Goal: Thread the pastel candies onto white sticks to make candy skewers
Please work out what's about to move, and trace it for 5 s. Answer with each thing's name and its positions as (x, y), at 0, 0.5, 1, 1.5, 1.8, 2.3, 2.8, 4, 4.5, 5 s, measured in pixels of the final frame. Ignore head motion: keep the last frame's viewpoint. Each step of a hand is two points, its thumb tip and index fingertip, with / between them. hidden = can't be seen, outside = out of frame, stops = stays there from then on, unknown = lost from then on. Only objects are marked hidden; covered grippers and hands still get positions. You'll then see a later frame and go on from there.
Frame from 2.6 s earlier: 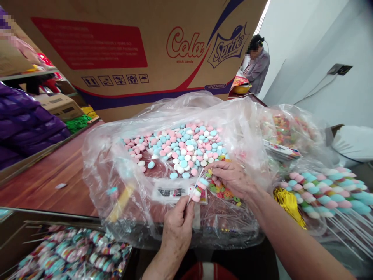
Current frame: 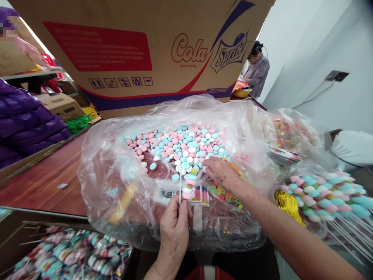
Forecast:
candy skewer with pink ends: (189, 187) (191, 187) (193, 187) (199, 187) (199, 186) (198, 187) (197, 188) (205, 183) (285, 167) (334, 184)
white skewer stick with blue-based candy stack: (180, 188) (182, 188) (184, 189) (192, 187) (191, 187) (192, 186) (190, 187) (196, 187) hidden hidden
green gummy ring: (194, 172) (196, 171) (199, 173) (205, 176) (205, 176) (203, 176) hidden hidden hidden hidden
pink pastel candy: (205, 169) (206, 173) (204, 172) (208, 168) (208, 168) (205, 169) (202, 176) (211, 169) (284, 155) hidden
left hand: (187, 200)/(190, 208) (188, 201)/(191, 210) (189, 201)/(192, 209) (192, 202)/(195, 203) (192, 202)/(195, 205) (192, 202)/(194, 206) (191, 201)/(194, 205) (202, 200)/(200, 217) unknown
right hand: (208, 168)/(204, 169) (209, 169)/(207, 170) (209, 176)/(203, 176) (210, 170)/(210, 165) (210, 169)/(209, 165) (207, 171)/(201, 167) (205, 177)/(196, 175) (206, 184)/(209, 163) (282, 171)/(275, 155) (334, 184)/(326, 180)

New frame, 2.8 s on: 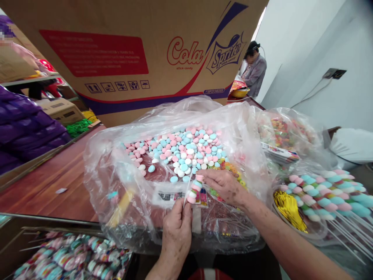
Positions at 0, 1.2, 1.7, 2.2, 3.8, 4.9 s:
candy skewer with pink ends: (195, 190) (202, 185) (281, 167) (332, 183) hidden hidden
pink pastel candy: (199, 178) (208, 171) (279, 155) hidden hidden hidden
left hand: (189, 204)/(193, 207) (199, 202)/(198, 219) unknown
right hand: (203, 178)/(193, 177) (202, 185)/(206, 164) (278, 171)/(271, 155) (332, 182)/(324, 178) unknown

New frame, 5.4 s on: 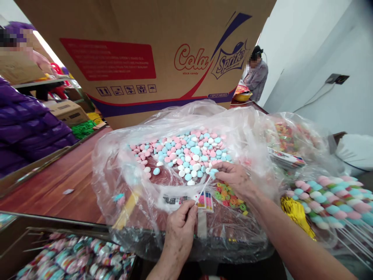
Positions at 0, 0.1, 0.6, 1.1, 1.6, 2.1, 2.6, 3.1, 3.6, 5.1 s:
white skewer stick with blue-based candy stack: (202, 191) (202, 193) (202, 192) (200, 191) (194, 197) (194, 194) (196, 193) (196, 193) (197, 193) (202, 194)
blue pastel candy: (213, 173) (213, 173) (212, 173) (207, 175) (195, 189) (194, 192) (196, 192) (196, 192) (197, 192) (201, 195)
right hand: (214, 175)/(210, 171) (215, 172)/(212, 169) (214, 173)/(210, 167) (210, 179)/(202, 170) (199, 193)/(188, 185) (231, 178)/(225, 179) (217, 171)/(213, 174) (218, 178)/(214, 177) (214, 185)/(209, 186) (213, 175)/(208, 171)

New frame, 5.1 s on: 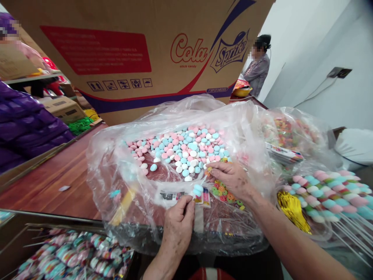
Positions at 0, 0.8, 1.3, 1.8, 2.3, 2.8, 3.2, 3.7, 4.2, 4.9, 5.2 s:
white skewer stick with blue-based candy stack: (199, 190) (198, 191) (192, 187) (191, 187) (192, 186) (193, 186) (192, 186) (192, 187) (193, 187) stops
blue pastel candy: (198, 191) (198, 191) (191, 189) (191, 188) (191, 188) (192, 188) (192, 188) (191, 188) (192, 189) stops
orange gummy ring: (208, 171) (202, 184) (194, 181) (194, 180) (195, 180) (195, 180) (195, 180) (194, 180) (195, 181) stops
pink and white pastel candy: hidden hidden hidden hidden (216, 159) (205, 175) (205, 174) (204, 175) (204, 176) (203, 172) (206, 168)
right hand: (210, 171)/(205, 167) (209, 188)/(196, 179) unknown

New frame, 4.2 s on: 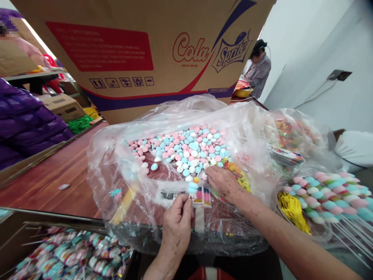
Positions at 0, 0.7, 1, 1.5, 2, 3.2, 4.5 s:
pink and white pastel candy: (205, 176) (204, 171) (207, 167) (208, 167) (203, 172) (197, 179) (202, 181)
right hand: (209, 176)/(206, 179) (207, 177)/(201, 178) (208, 170)/(208, 168) (209, 168)/(212, 164) (206, 174)/(203, 170) (225, 170)/(219, 173) (209, 178)/(204, 175)

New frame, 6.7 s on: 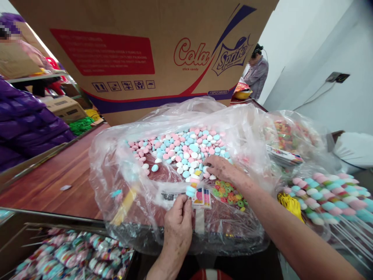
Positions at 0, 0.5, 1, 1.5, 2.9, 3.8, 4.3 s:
white skewer stick with blue-based candy stack: (193, 185) (195, 185) (198, 187) stops
orange gummy ring: (193, 185) (195, 185) (198, 187) (199, 187) (198, 188) (199, 190) (196, 189)
pink and white pastel candy: (195, 179) (197, 179) (200, 181) (201, 181) (200, 181) (202, 184) (198, 184)
yellow gummy ring: (198, 173) (200, 174) (204, 176) (205, 176) (203, 176) (203, 180) (200, 181)
white and blue pastel candy: (205, 168) (207, 167) (206, 166) (207, 167) (205, 170) (205, 175) (202, 178)
left hand: (189, 202)/(192, 209) (191, 201)/(193, 209) (192, 203)/(195, 205) (193, 203)/(196, 205) (192, 203)/(196, 203) (193, 205)/(198, 203) (193, 203)/(196, 207)
right hand: (209, 169)/(205, 169) (209, 168)/(207, 163) (207, 169)/(209, 165) (207, 168)/(210, 166) (211, 170)/(206, 167) (208, 176)/(204, 171) (205, 178)/(200, 170)

